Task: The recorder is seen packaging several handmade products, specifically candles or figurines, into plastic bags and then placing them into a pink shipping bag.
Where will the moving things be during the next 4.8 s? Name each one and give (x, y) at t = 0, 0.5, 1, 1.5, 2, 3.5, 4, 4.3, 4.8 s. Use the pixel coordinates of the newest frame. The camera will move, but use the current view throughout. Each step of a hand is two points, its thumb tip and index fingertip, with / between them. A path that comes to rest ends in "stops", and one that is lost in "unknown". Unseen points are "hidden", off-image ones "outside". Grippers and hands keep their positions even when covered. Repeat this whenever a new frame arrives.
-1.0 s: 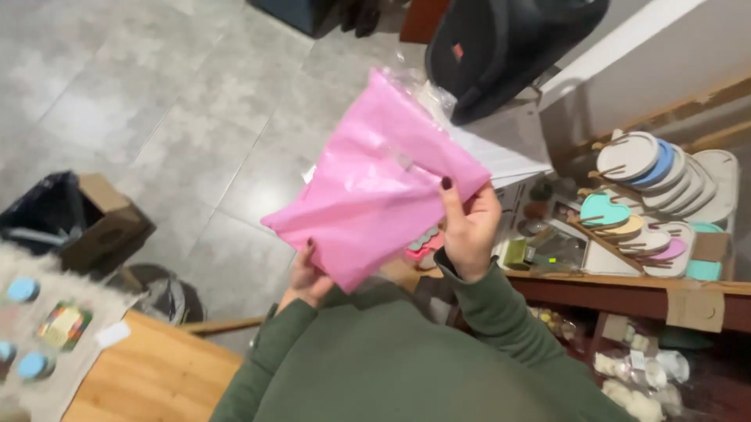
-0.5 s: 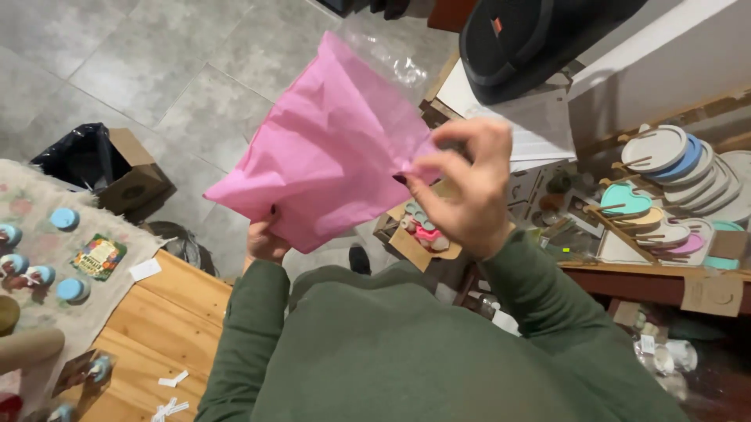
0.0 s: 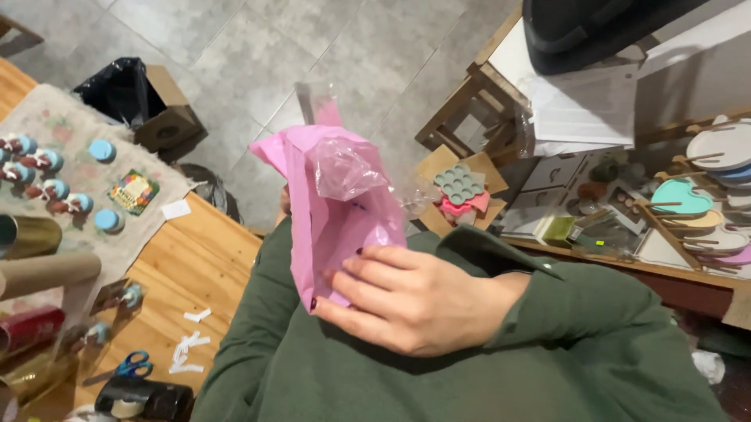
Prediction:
pink plastic bag: (334, 205) (343, 183) (339, 218) (350, 203) (368, 197) outside (262, 200) (422, 99) (536, 63)
small clear packet marked 20: (319, 105) (296, 102) (317, 119) (319, 108) (323, 124) (225, 403) (294, 204) (335, 87) (470, 105)
stack of clear bags with blue strip: hidden hidden hidden hidden hidden (211, 263) (229, 277) (244, 288) hidden
left hand: (296, 192)/(304, 167) (288, 188)/(306, 163) (290, 183)/(313, 159) (293, 180)/(312, 158) (301, 184)/(315, 162) outside (203, 301)/(188, 276) (365, 168)/(356, 147) (483, 107)/(502, 83)
right hand: (364, 328)/(321, 301) (400, 220)/(417, 194) (358, 321)/(337, 295) (378, 297)/(350, 275) (372, 208)/(373, 196) (243, 243)/(248, 239) (294, 232)/(280, 207) (449, 128)/(450, 101) (570, 54)/(565, 50)

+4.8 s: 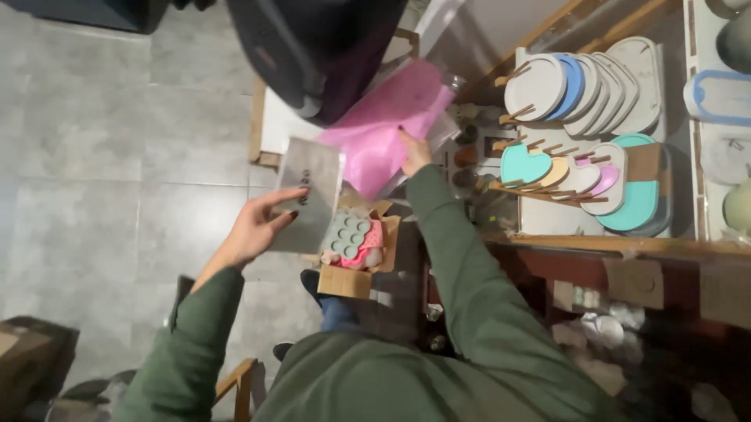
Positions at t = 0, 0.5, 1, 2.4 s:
pink plastic bag: (387, 127) (416, 87) (437, 128) (437, 128)
small clear packet marked 20: (307, 193) (402, 73) (429, 125) (429, 125)
left hand: (289, 219)/(305, 191) (397, 91)/(396, 72) (296, 294)/(296, 274) outside
right hand: (401, 127)/(399, 122) (421, 128)/(437, 106) (357, 207)/(358, 178) outside

